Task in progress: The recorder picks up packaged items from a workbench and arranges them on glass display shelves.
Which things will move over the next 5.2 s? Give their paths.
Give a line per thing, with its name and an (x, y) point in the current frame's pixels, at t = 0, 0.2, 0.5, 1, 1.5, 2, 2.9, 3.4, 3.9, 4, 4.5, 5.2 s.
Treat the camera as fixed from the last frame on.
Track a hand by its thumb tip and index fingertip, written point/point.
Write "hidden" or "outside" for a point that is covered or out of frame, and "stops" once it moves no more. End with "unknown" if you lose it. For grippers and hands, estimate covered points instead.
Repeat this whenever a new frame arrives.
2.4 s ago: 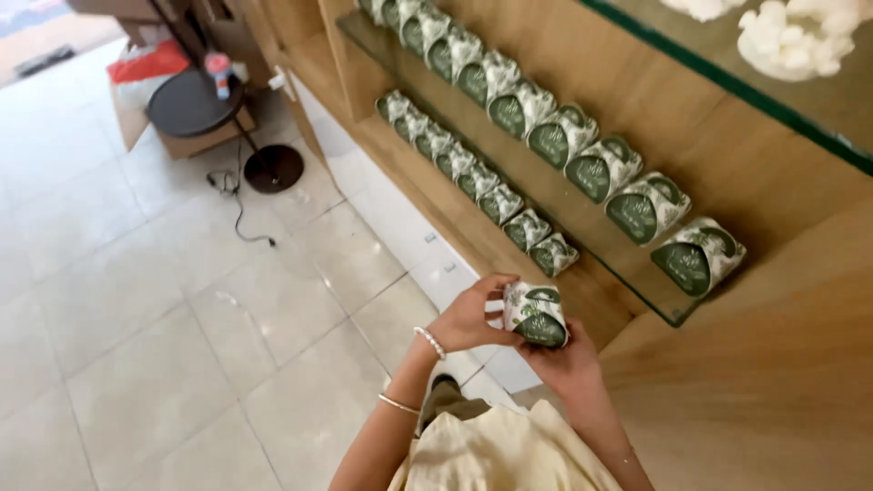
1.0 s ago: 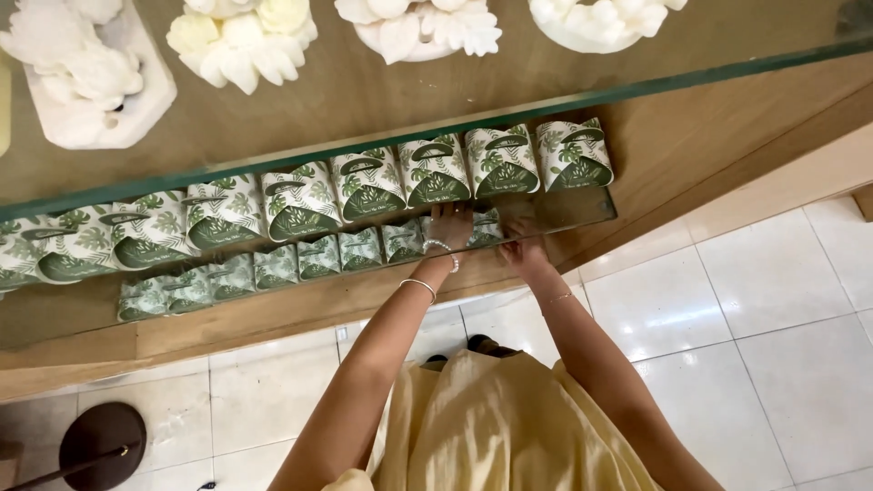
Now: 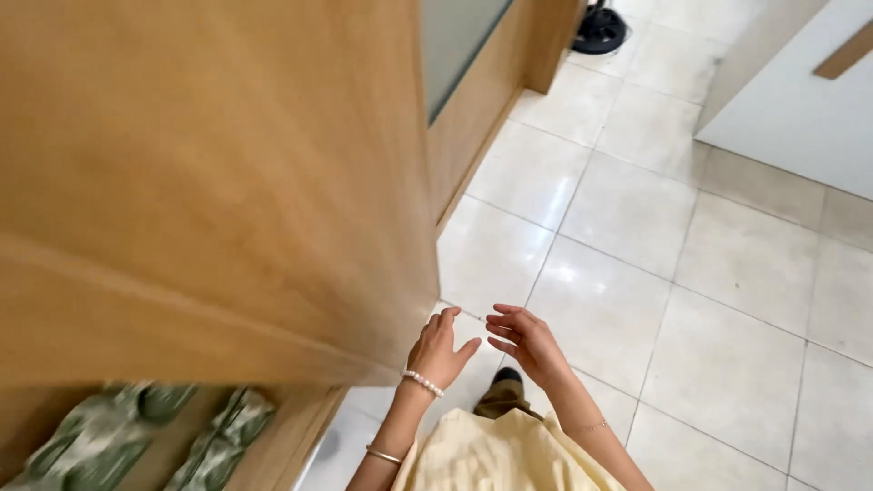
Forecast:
left hand: (480, 342)/(457, 311) (555, 274)/(535, 245) (638, 204)/(622, 192) (681, 91)/(670, 87) outside outside outside outside outside outside outside outside
right hand: (512, 315)/(497, 307) (598, 269)/(581, 261) (702, 205)/(682, 202) (755, 85)/(739, 89) outside outside outside outside outside outside outside outside

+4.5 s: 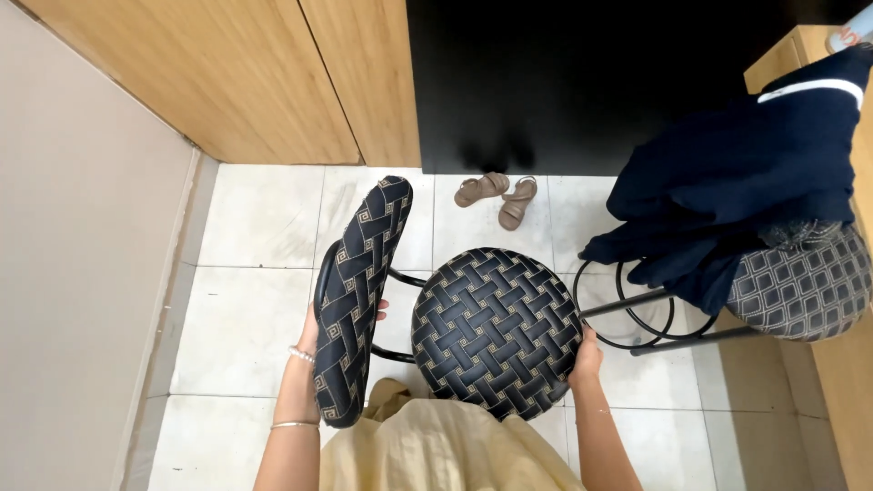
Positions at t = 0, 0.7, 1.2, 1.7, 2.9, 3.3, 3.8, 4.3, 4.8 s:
black weave-patterned stool with backrest: (496, 331) (479, 310) (478, 320) (455, 319) (371, 330) stops
left hand: (346, 284)/(374, 287) (337, 228)/(364, 234) (358, 207)/(375, 219) (324, 216)/(350, 224) (486, 311)/(490, 290) (549, 434)/(561, 418) (688, 456)/(706, 447) (852, 467)/(872, 451) outside
right hand: (588, 325)/(573, 332) (575, 323)/(553, 322) (569, 359)/(544, 352) (542, 335)/(519, 333) (527, 366)/(523, 356) outside/(578, 482) outside outside outside

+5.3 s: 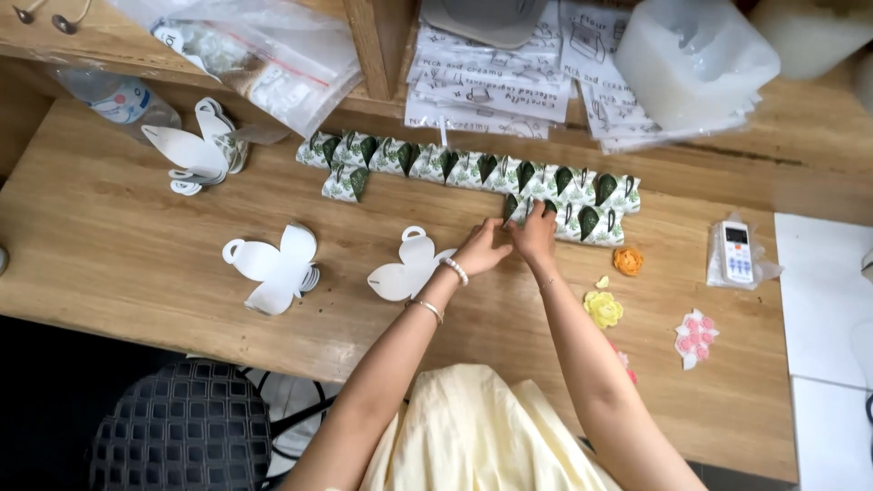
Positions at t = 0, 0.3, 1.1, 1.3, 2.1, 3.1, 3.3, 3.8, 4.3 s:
green and white leaf-print gift box: (521, 211) (527, 211) (508, 238) (486, 233) (313, 312) outside outside outside outside
left hand: (511, 254)/(498, 225) (508, 261)/(495, 238) (497, 241)/(484, 234) (459, 219)/(476, 235) (263, 320)/(310, 284) outside outside outside outside
right hand: (511, 228)/(539, 204) (508, 225)/(538, 199) (503, 244)/(527, 212) (486, 243)/(494, 211) (359, 259)/(329, 273) outside outside outside outside

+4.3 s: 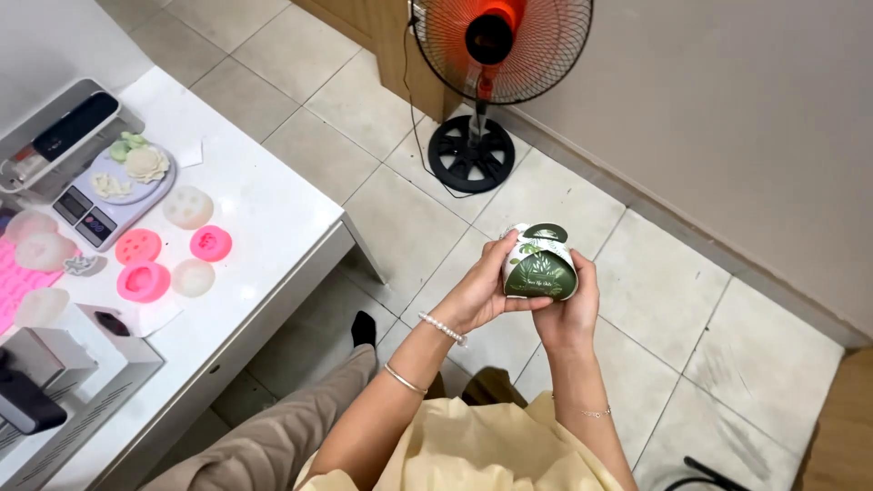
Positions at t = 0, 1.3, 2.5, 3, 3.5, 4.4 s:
green and white leaf-print gift box: (540, 263) (346, 19) outside outside outside outside
left hand: (509, 231)/(524, 242) outside/(323, 8) outside outside outside outside
right hand: (576, 253)/(552, 243) (364, 4)/(348, 15) outside outside outside outside

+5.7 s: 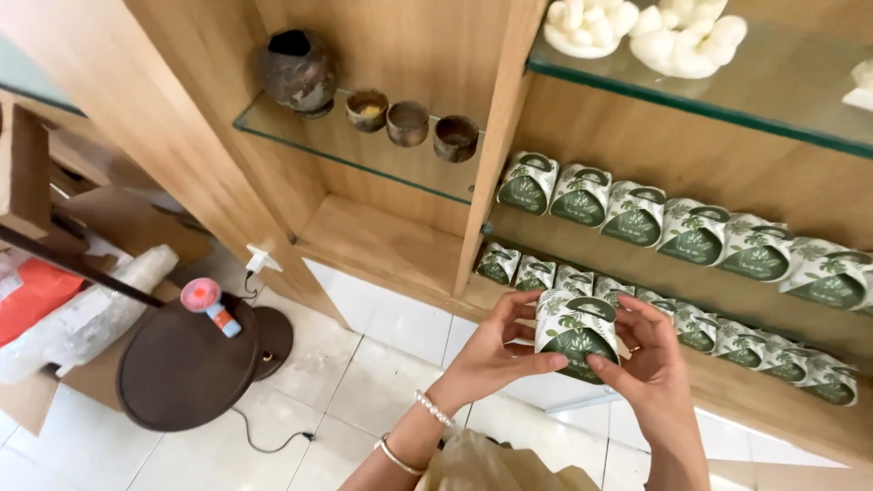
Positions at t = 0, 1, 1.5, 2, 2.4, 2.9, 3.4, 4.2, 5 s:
green and white leaf-print gift box: (577, 334) outside outside outside outside outside hidden hidden hidden
left hand: (562, 364)/(542, 294) outside outside outside outside outside (539, 487)/(536, 394) outside outside
right hand: (591, 365)/(620, 299) outside outside outside outside outside (586, 422)/(588, 390) outside unknown

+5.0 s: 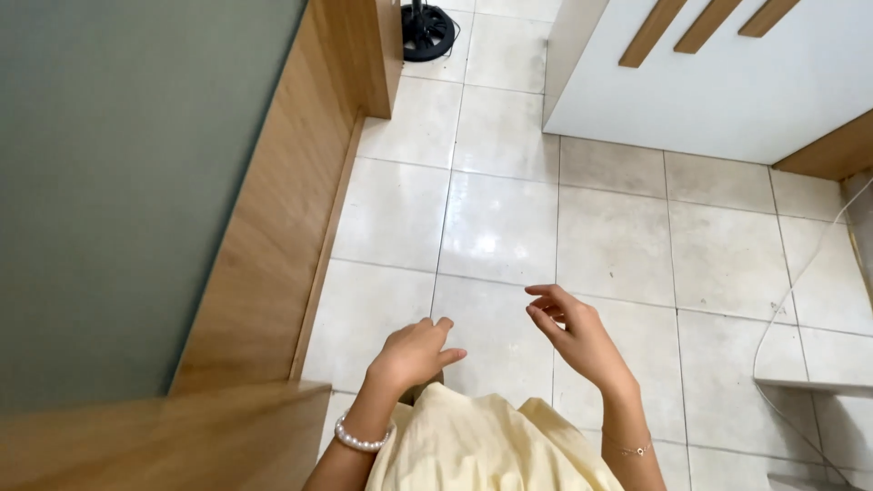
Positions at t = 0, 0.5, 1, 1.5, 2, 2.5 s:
left hand: (462, 358)/(445, 334) (454, 162)/(437, 153) (497, 20)/(484, 21) outside outside outside
right hand: (531, 314)/(527, 298) (533, 131)/(532, 126) outside outside outside outside

